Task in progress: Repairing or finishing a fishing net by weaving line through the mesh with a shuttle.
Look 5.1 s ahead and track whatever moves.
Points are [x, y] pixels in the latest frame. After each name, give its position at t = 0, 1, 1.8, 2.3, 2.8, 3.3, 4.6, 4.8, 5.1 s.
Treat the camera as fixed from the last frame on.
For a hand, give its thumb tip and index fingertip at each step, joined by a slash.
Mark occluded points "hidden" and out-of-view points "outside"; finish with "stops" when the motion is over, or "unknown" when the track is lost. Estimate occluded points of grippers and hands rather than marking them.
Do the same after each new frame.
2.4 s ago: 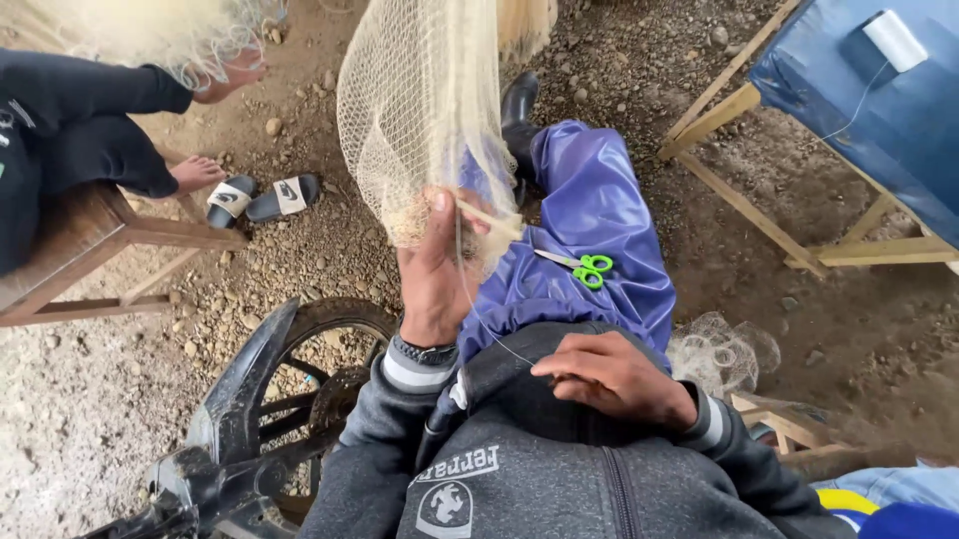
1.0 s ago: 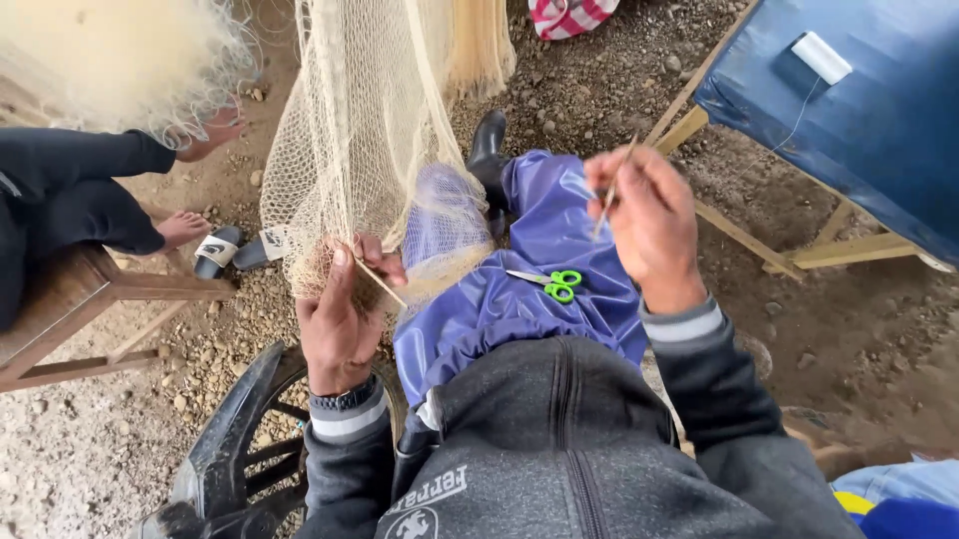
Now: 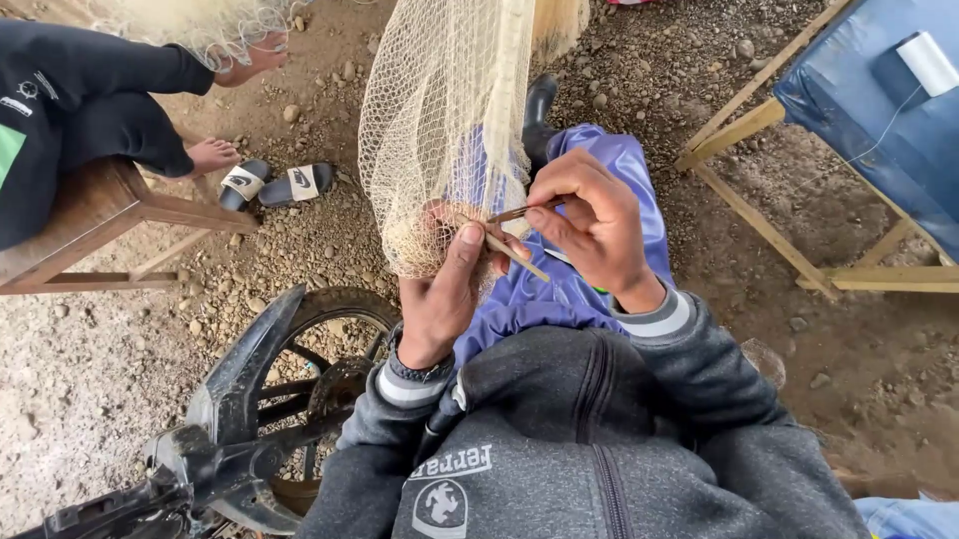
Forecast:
cream fishing net: [445, 135] [458, 134] [475, 125] [477, 134] [481, 135] [496, 136] [476, 166] [481, 143] [480, 141]
brown wooden netting shuttle: [536, 207] hidden [576, 226] [571, 236] [564, 234] [590, 364] [471, 395] [629, 197] [570, 210]
pale flat mesh gauge stick: [509, 252] [536, 223] [536, 218] [526, 222] [524, 221] [557, 234] [536, 259] [539, 262] [530, 263]
left hand: [476, 230]/[515, 247] [500, 215]/[524, 214] [523, 218]/[542, 229] [523, 218]/[527, 220] [514, 216]/[535, 216] [533, 217]/[542, 222] [526, 267]/[524, 275] [507, 242]/[525, 251] [503, 236]/[525, 251]
right hand: [531, 203]/[528, 196] [581, 330]/[562, 290] [576, 227]/[556, 210] [568, 228]/[544, 215] [568, 241]/[550, 212] [565, 339]/[538, 328] [472, 388]/[463, 322] [628, 191]/[623, 188] [566, 204]/[561, 205]

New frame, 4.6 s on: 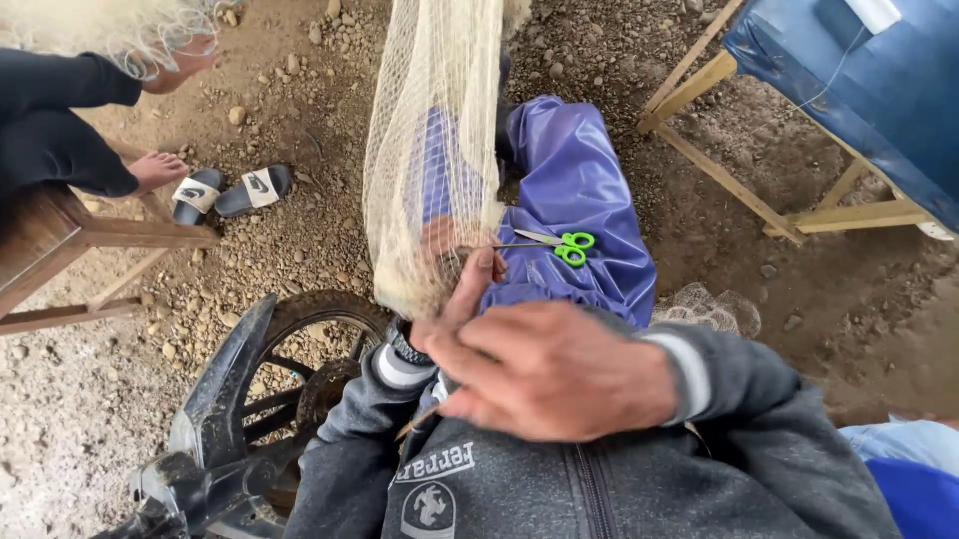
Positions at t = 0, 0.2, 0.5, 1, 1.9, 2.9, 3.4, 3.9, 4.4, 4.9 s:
cream fishing net: [435, 157] [432, 136] [428, 135] [424, 133] [427, 138] [436, 154] [438, 136] stops
brown wooden netting shuttle: [447, 403] [582, 182] [528, 198] [506, 204] [535, 342] [449, 387] [536, 194] [532, 188] [527, 190] [521, 193]
left hand: [498, 255]/[497, 263] [471, 235]/[491, 242] [465, 232]/[490, 244] [471, 234]/[487, 249] [494, 239]/[507, 256] [503, 237]/[507, 263] [479, 228]/[497, 247] stops
right hand: [447, 395]/[430, 328] [580, 175]/[575, 174] [524, 192]/[518, 194] [503, 213]/[494, 198] [532, 329]/[513, 317] [444, 404]/[431, 325] [536, 183]/[535, 191] [534, 181]/[532, 183] [524, 183]/[522, 185] [520, 187]/[517, 188]

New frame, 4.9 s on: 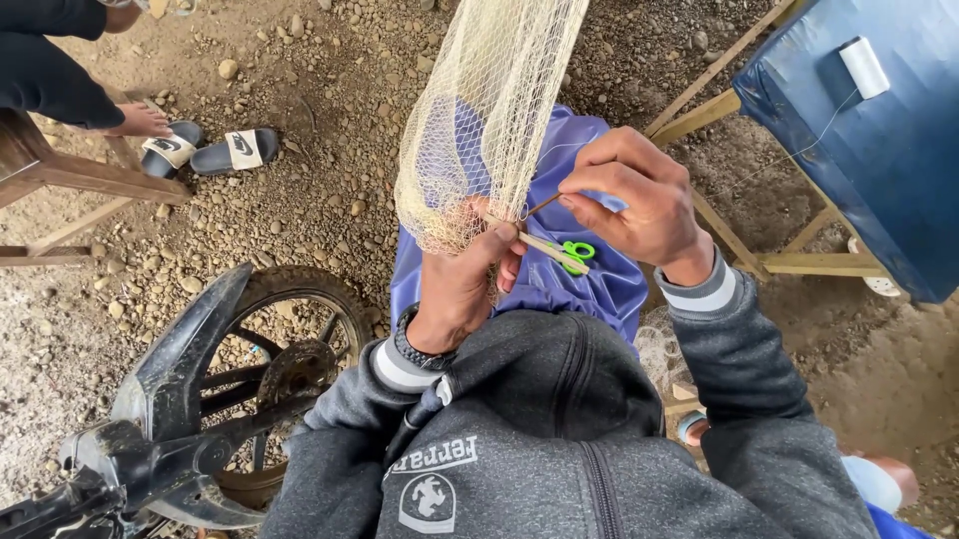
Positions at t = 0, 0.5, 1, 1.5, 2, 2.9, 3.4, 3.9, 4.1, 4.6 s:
cream fishing net: [482, 120] [476, 113] [467, 114] [478, 125] [500, 134] [472, 130] [473, 120] stops
brown wooden netting shuttle: [560, 195] [537, 196] [560, 188] [624, 397] [565, 369] [608, 289] [559, 193] [550, 195] [549, 193] [521, 207]
pale flat mesh gauge stick: [542, 246] [535, 243] [525, 234] [541, 228] [563, 244] [545, 244] [532, 245] stops
left hand: [514, 221]/[524, 242] [501, 219]/[507, 239] [498, 208]/[508, 230] [513, 230]/[529, 233] [548, 228]/[539, 237] [493, 242]/[518, 255] [494, 222]/[516, 238] [498, 220]/[524, 230] [499, 217]/[527, 230] [501, 220]/[520, 235]
right hand: [561, 188]/[557, 189] [533, 195]/[527, 198] [552, 194]/[545, 166] [592, 338]/[570, 321] [542, 335]/[513, 317] [610, 280]/[598, 262] [554, 188]/[549, 191] [548, 188]/[544, 188] [548, 185]/[544, 184] [552, 240]/[486, 207]

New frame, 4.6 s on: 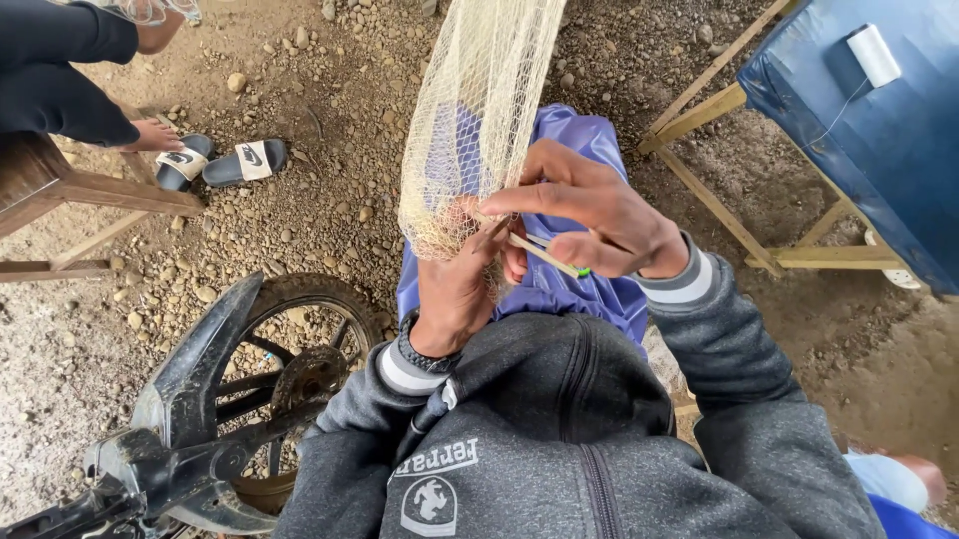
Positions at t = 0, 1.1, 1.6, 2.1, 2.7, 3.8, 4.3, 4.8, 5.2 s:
cream fishing net: [474, 123] [488, 150] [474, 137] [462, 119] [467, 129] [458, 122] [464, 121] [465, 113] [466, 106]
brown wooden netting shuttle: [517, 211] [567, 354] [578, 362] [779, 360] [481, 372] [533, 171] [532, 176] [503, 181] [557, 198]
pale flat mesh gauge stick: [536, 250] [555, 263] [530, 229] [512, 186] [531, 220] [516, 224] [518, 225] [519, 224] [516, 217]
left hand: [500, 223]/[520, 238] [514, 245]/[548, 250] [512, 212]/[529, 212] [490, 190]/[503, 176] [492, 232]/[528, 215] [478, 203]/[499, 210] [486, 207]/[505, 214] [493, 202]/[518, 201] [484, 201]/[483, 245]
right hand: [549, 242]/[483, 212] [559, 328]/[525, 303] [583, 364]/[550, 295] [755, 338]/[754, 291] [482, 374]/[481, 345] [538, 163]/[539, 159] [534, 175]/[532, 165] [519, 191]/[499, 158] [490, 250]/[499, 252]

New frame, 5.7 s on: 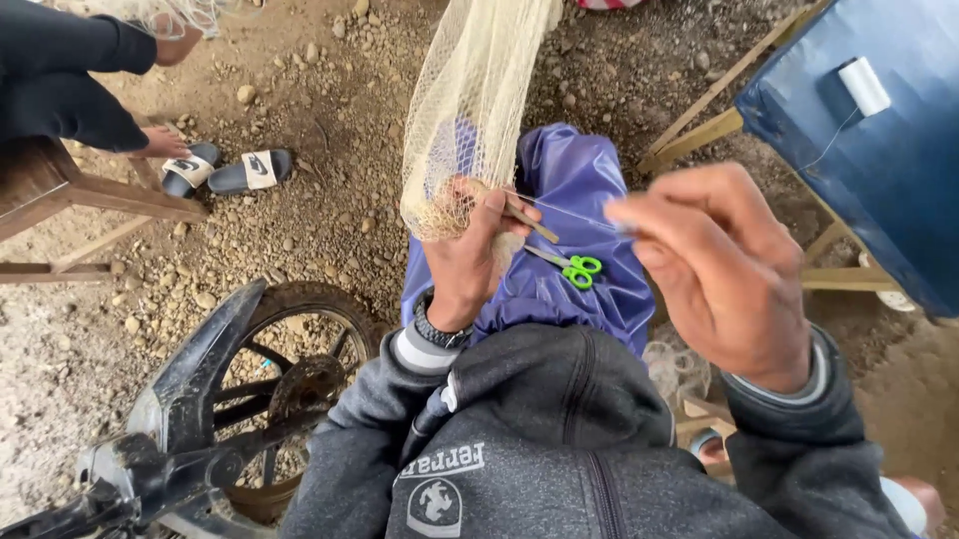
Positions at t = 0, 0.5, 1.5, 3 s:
cream fishing net: [469, 112] [489, 133] [476, 130] [462, 128]
brown wooden netting shuttle: [647, 232] [529, 386] hidden [487, 205]
pale flat mesh gauge stick: [521, 217] [532, 242] [528, 235] hidden
left hand: [495, 192]/[508, 206] [509, 214]/[537, 228] [494, 211]/[515, 211] [483, 226]/[490, 194]
right hand: [636, 232]/[630, 213] [513, 356]/[486, 342] [606, 197]/[591, 200] [491, 222]/[485, 208]

